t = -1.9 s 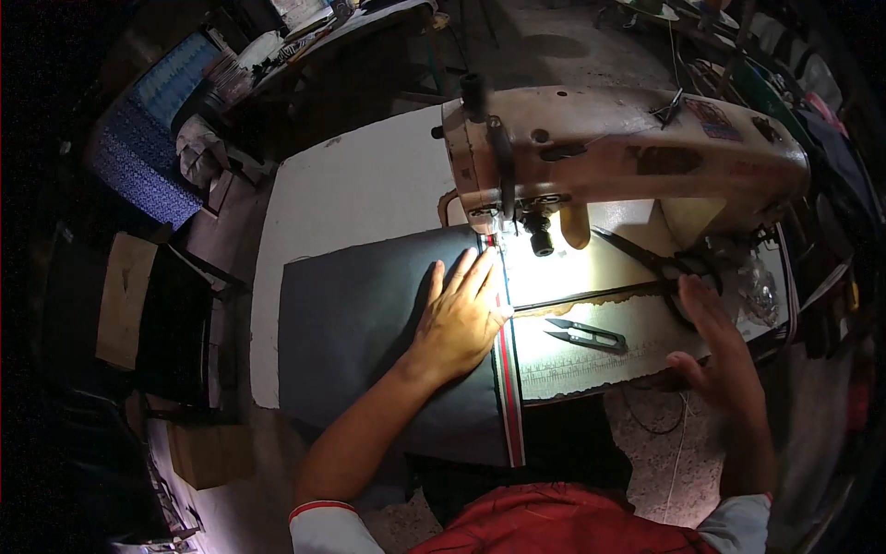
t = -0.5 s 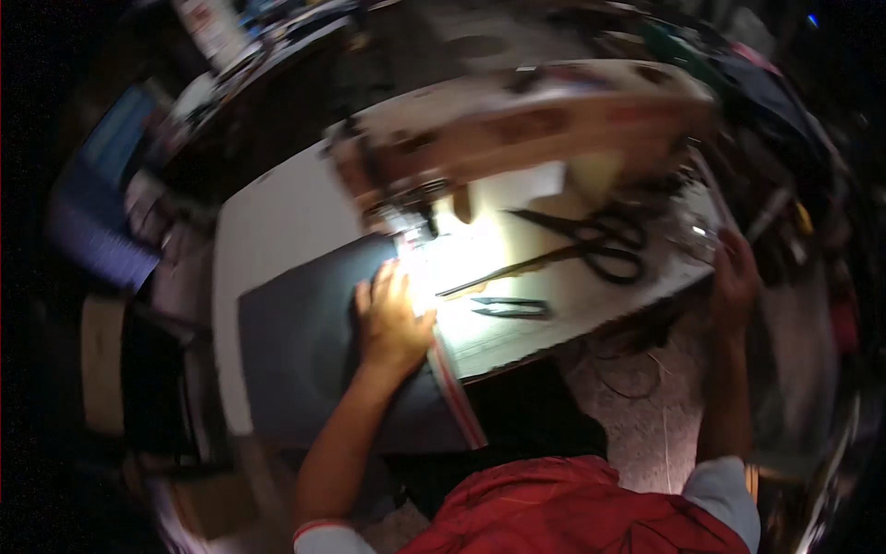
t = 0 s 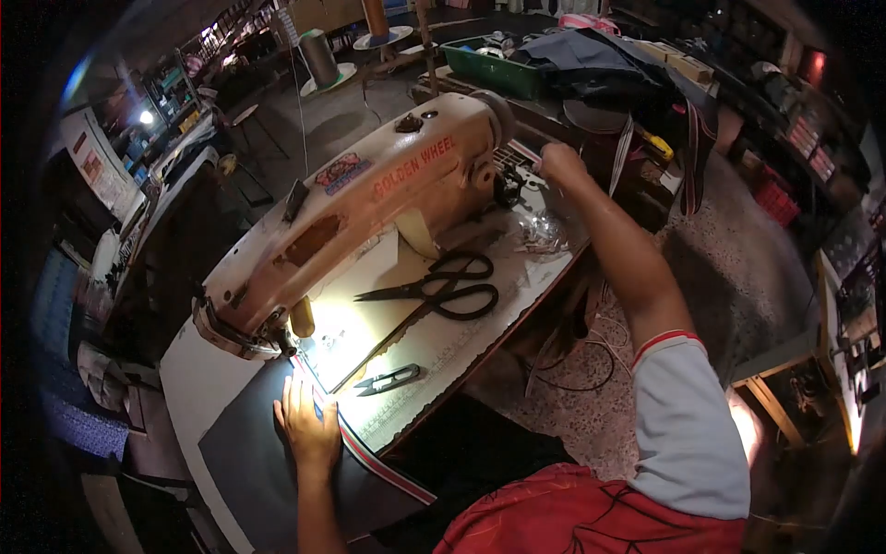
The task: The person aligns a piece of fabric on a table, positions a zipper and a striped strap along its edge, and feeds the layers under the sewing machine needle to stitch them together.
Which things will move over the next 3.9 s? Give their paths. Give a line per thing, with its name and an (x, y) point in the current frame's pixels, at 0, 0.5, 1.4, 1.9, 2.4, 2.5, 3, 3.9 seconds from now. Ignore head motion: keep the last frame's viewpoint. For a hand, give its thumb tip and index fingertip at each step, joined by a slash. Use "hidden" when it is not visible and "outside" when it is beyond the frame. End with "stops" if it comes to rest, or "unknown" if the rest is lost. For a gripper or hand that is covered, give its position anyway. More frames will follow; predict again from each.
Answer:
long red and white striped strap: (529, 155) (536, 140) (594, 167) (544, 171) (545, 169) (556, 181) (574, 200) (574, 200)
right hand: (540, 169)/(546, 166) (538, 153)/(548, 135) (558, 65)/(563, 62) (558, 157)/(561, 159) (562, 166)/(565, 161) (560, 151)/(565, 150) (604, 45)/(600, 46) (522, 374)/(494, 356)

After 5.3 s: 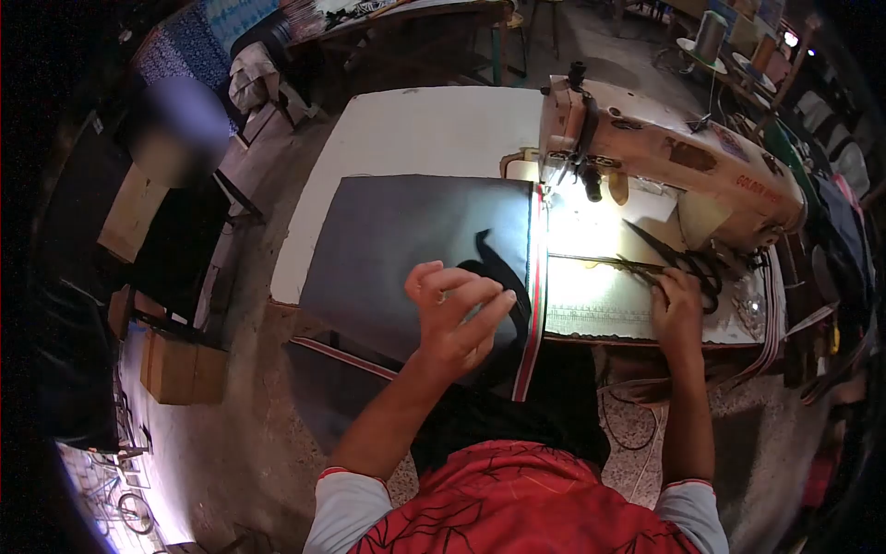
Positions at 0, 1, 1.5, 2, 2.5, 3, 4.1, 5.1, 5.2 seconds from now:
gray fabric panel with striped trim: (408, 263) (408, 263) (408, 263) (408, 263) (422, 268) stops
black zipper strip: (507, 284) (622, 284) (595, 299) (589, 318) (585, 312) (581, 320) (570, 304) (558, 295) (558, 295)
small thread snips: (638, 269) (679, 259) stops
left hand: (486, 304)/(509, 294) (597, 307)/(619, 297) (596, 347)/(593, 329) (548, 336)/(533, 323) (536, 217)/(530, 217) stops
right hand: (660, 289)/(661, 275) (668, 286)/(679, 259) (618, 237)/(616, 222) (585, 219)/(578, 205) (580, 231)/(570, 219) (575, 227)/(568, 217) (556, 222)/(557, 214) (562, 312)/(556, 271) (561, 312)/(556, 267)

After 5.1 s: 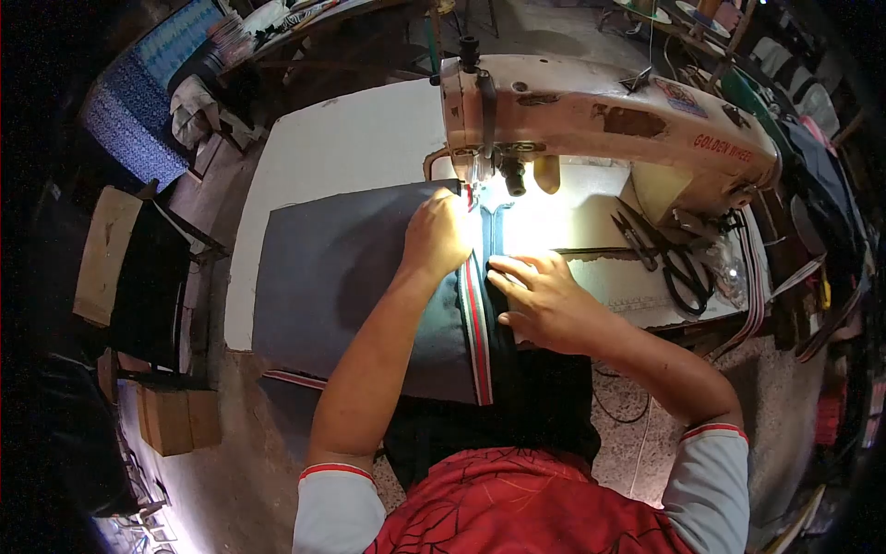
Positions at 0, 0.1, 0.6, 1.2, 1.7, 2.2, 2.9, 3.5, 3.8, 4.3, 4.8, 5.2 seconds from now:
left hand: (467, 217)/(459, 217) (467, 217)/(459, 217) (467, 215)/(459, 219) (479, 233)/(470, 220) (469, 225)/(462, 224) (467, 228)/(460, 225) (468, 226)/(462, 224) (488, 231)/(473, 218) (475, 226)/(470, 215) (471, 218)/(469, 208) (483, 236)/(482, 216) (484, 236)/(482, 219)
right hand: (508, 320)/(493, 276) (506, 320)/(493, 273) (496, 305)/(484, 234) (493, 298)/(489, 220) (495, 300)/(486, 210) (490, 293)/(487, 205) (488, 295)/(487, 202) (487, 284)/(489, 192) (490, 287)/(481, 192) (487, 291)/(485, 203) (517, 273)/(531, 202) (634, 252)/(641, 232)

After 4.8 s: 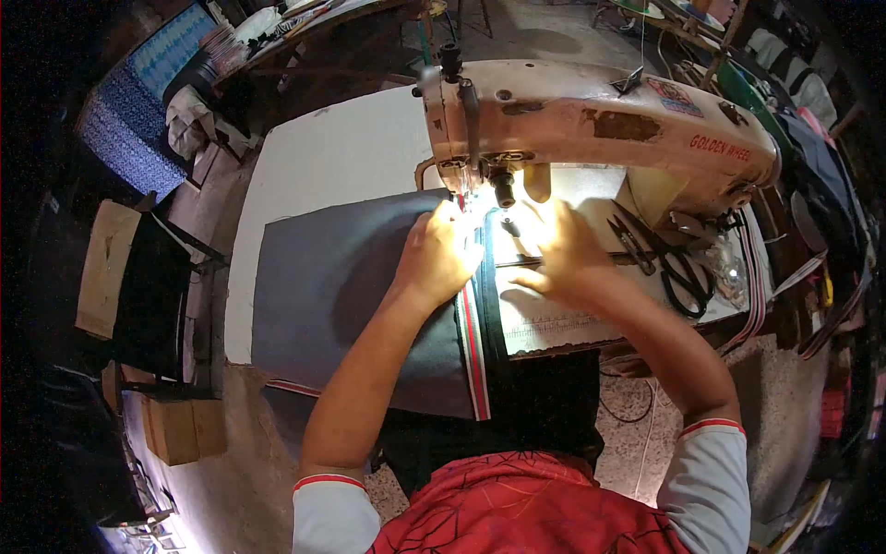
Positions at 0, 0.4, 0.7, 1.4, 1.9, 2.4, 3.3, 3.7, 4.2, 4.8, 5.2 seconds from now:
small thread snips: (631, 245) (626, 238) (591, 235) (496, 230) (497, 224) (490, 224) hidden hidden hidden hidden hidden
right hand: (511, 282)/(524, 210) (632, 256)/(638, 235) (563, 242)/(558, 220) (498, 223)/(497, 216) (508, 226)/(507, 215) (496, 222)/(494, 219) (487, 231)/(491, 228) (492, 232)/(497, 231) (490, 239)/(498, 237) (490, 239)/(494, 231) (493, 237)/(493, 230)

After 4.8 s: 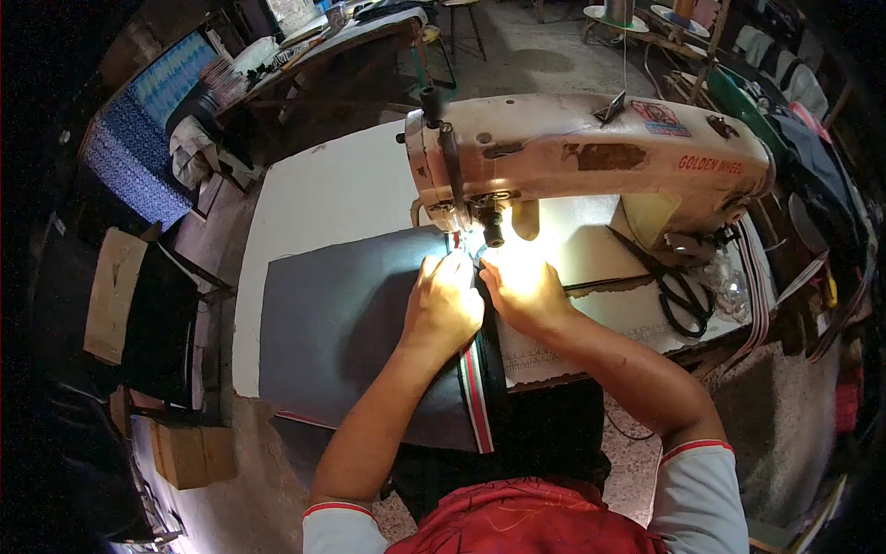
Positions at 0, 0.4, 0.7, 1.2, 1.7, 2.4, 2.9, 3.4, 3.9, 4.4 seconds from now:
left hand: (468, 292)/(472, 262) (471, 293)/(468, 259) (472, 294)/(466, 256) (473, 296)/(466, 260) (470, 294)/(472, 261) (472, 290)/(468, 266) (471, 299)/(470, 278) (482, 315)/(468, 272) (478, 317)/(467, 278) (474, 318)/(466, 279)
right hand: (485, 274)/(489, 266) (488, 272)/(488, 265) (497, 263)/(496, 254) (487, 270)/(491, 264) (493, 270)/(498, 264) (492, 331)/(481, 295) (489, 331)/(475, 295) (485, 315)/(478, 269) (487, 323)/(478, 272) (488, 322)/(475, 272)

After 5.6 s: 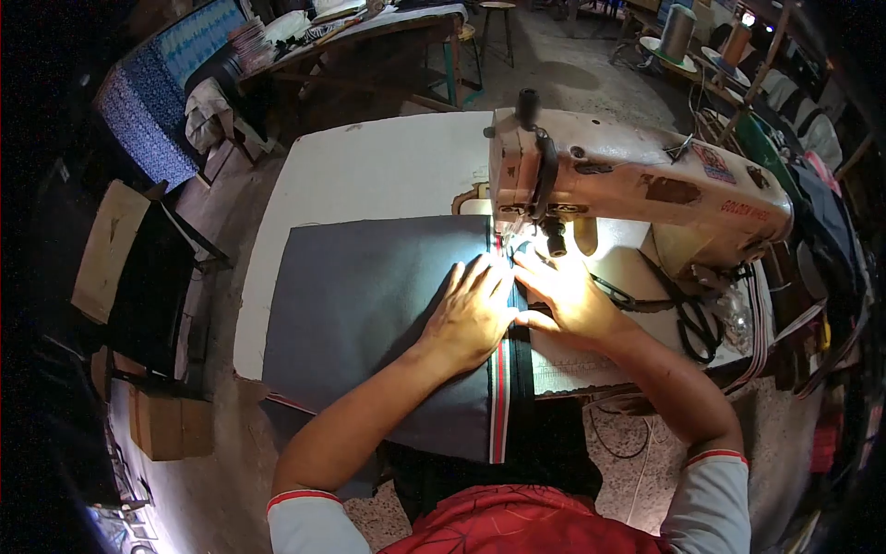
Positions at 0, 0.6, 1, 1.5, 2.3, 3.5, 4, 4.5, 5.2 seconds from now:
gray fabric panel with striped trim: (388, 321) (387, 321) (392, 329) (400, 341) (395, 354) (399, 320) (406, 335) stops
black zipper strip: (521, 350) (522, 344) (520, 356) (518, 370) (517, 364) (519, 349) (521, 363) stops
left hand: (517, 313)/(512, 277) (515, 338)/(502, 292) (516, 353)/(506, 311) (510, 419)/(505, 371) (507, 388)/(503, 354) (507, 357)/(505, 322) (477, 482)/(486, 424) (486, 456)/(496, 419) (476, 460)/(498, 427)
right hand: (517, 319)/(518, 264) (520, 356)/(521, 302) (520, 388)/(526, 335) (526, 427)/(539, 407) (513, 449)/(519, 443) (530, 438)/(540, 418) (531, 373)/(527, 338) (530, 381)/(527, 344) (527, 389)/(527, 351)

